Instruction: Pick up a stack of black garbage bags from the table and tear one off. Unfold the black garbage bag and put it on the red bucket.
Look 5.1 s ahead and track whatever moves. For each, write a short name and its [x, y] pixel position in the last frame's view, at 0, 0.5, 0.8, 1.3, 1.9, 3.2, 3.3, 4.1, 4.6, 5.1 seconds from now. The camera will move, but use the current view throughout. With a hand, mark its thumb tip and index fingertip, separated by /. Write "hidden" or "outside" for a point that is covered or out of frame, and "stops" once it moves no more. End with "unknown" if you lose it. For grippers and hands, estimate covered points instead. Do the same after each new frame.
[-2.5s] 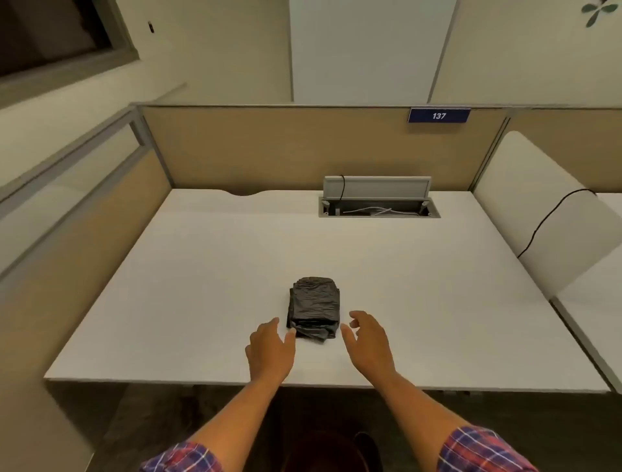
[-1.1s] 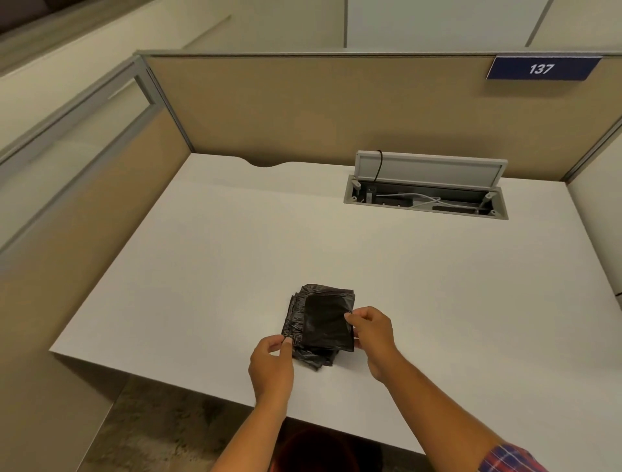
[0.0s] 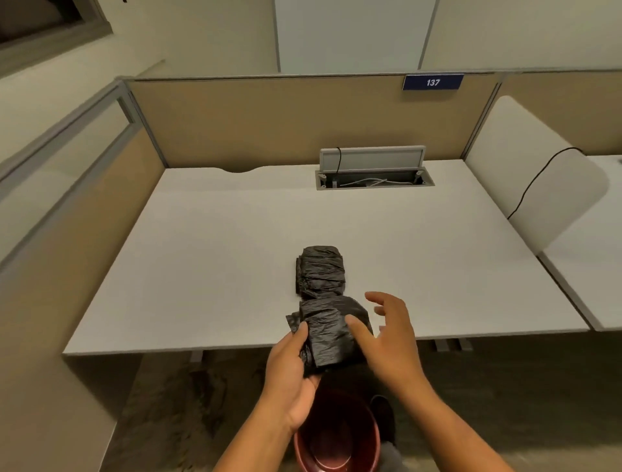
black garbage bag: [329, 334] [345, 367] [379, 369] [408, 374] [438, 396] [429, 379] [420, 380] [413, 384] [417, 404] [421, 383]
left hand: [309, 329]/[325, 323] [320, 360]/[335, 354] [334, 364]/[347, 358] [360, 362]/[371, 357] [347, 391]/[356, 387] [409, 356]/[421, 367] [394, 352]/[404, 362] [363, 342]/[371, 344] [356, 344]/[363, 353] [341, 346]/[348, 350]
right hand: [343, 324]/[357, 299] [376, 348]/[359, 343] [433, 343]/[425, 330] [458, 346]/[459, 348] [513, 320]/[509, 322] [437, 346]/[437, 347] [443, 344]/[444, 346] [457, 359]/[461, 332] [421, 357]/[417, 366] [468, 343]/[470, 332]

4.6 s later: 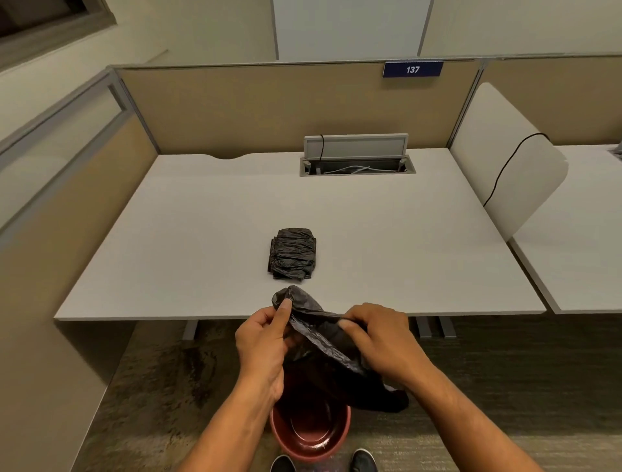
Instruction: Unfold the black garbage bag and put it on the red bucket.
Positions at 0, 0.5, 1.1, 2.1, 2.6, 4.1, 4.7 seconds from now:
black garbage bag: [335, 355] [345, 340] [330, 350] [359, 387] [334, 393] [328, 377] [313, 385]
left hand: [289, 305]/[295, 313] [278, 306]/[285, 311] [286, 307]/[291, 310] [302, 306]/[308, 301] [305, 335]/[295, 304] [232, 337]/[245, 320] [267, 309]/[277, 304]
right hand: [344, 316]/[343, 325] [393, 307]/[399, 298] [335, 311]/[335, 314] [328, 319]/[329, 282] [324, 301]/[321, 304] [369, 308]/[353, 308] [323, 344]/[337, 292]

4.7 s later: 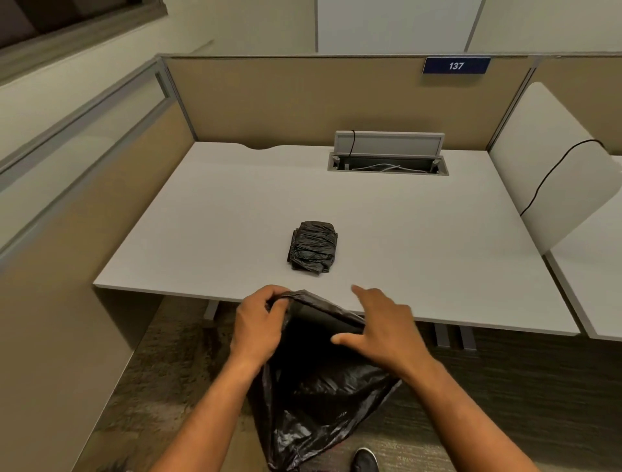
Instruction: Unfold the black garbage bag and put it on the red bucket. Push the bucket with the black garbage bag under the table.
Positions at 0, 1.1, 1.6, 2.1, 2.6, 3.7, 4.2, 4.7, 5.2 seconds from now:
black garbage bag: [319, 375] [319, 424] [306, 431] [313, 415] [315, 382] [319, 396] [319, 407] [322, 405] [315, 403]
left hand: [281, 296]/[291, 292] [227, 388]/[235, 382] [251, 401]/[258, 393] [270, 386]/[277, 387] [281, 357]/[284, 362] [283, 424]/[276, 412] [311, 452]/[306, 456] [298, 455]/[298, 452] [275, 430]/[279, 423]
right hand: [331, 336]/[351, 287] [385, 369]/[380, 364] [368, 400]/[360, 405] [359, 376]/[356, 388] [347, 353]/[347, 363] [357, 421]/[358, 414] [352, 442]/[355, 437] [338, 454]/[342, 457] [302, 398]/[306, 399]

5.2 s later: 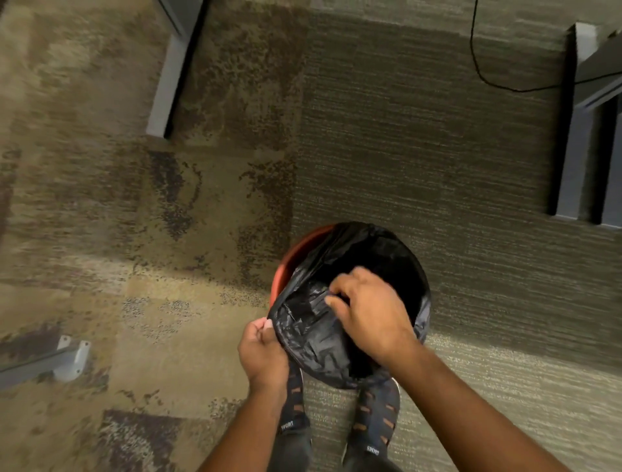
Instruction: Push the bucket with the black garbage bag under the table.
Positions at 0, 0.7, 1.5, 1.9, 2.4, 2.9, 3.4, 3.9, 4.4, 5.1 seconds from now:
black garbage bag: [350, 304] [344, 310] [344, 324] [345, 323] [347, 327] [345, 319] [354, 317] [356, 317] [350, 320] [349, 320]
left hand: [267, 334]/[276, 323] [266, 270]/[272, 274] [283, 266]/[289, 278] [275, 293]/[283, 297] [280, 336]/[288, 329] [277, 329]/[271, 321] [282, 344]/[253, 299] [286, 338]/[257, 294] [329, 306]/[328, 296] [311, 270]/[315, 280]
right hand: [326, 300]/[334, 299] [339, 226]/[344, 229] [365, 241]/[364, 260] [386, 266]/[378, 276] [404, 321]/[391, 316] [365, 292]/[357, 286] [300, 292]/[311, 290] [306, 292]/[308, 306] [327, 290]/[323, 294] [325, 334]/[332, 319]

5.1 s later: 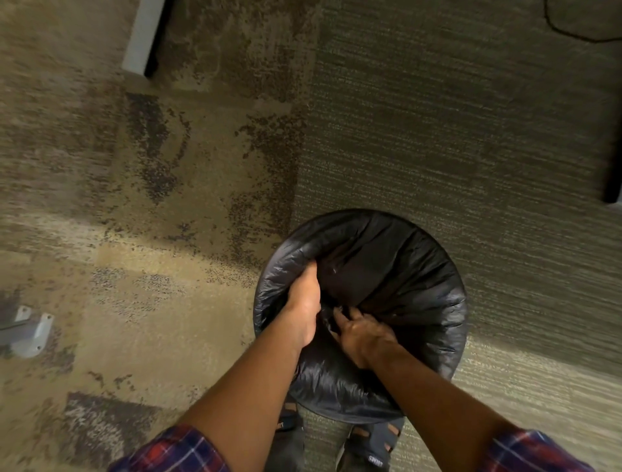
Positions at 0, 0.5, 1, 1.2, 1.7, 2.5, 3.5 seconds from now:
black garbage bag: [361, 313] [358, 314] [359, 313] [361, 313] [362, 317] [230, 276] [49, 198]
red bucket: [361, 315] [361, 315] [361, 315] [361, 315] [365, 322] [210, 282] [6, 194]
left hand: [317, 249]/[321, 262] [362, 333]/[345, 310] [304, 306]/[315, 287] [308, 303]/[317, 284] [259, 334]/[273, 332] [116, 337]/[117, 334] outside
right hand: [329, 328]/[337, 309] [341, 255]/[338, 252] [350, 347]/[351, 338] [357, 344]/[352, 338] [466, 319]/[465, 316] [337, 226]/[343, 236] [106, 153]/[117, 161]

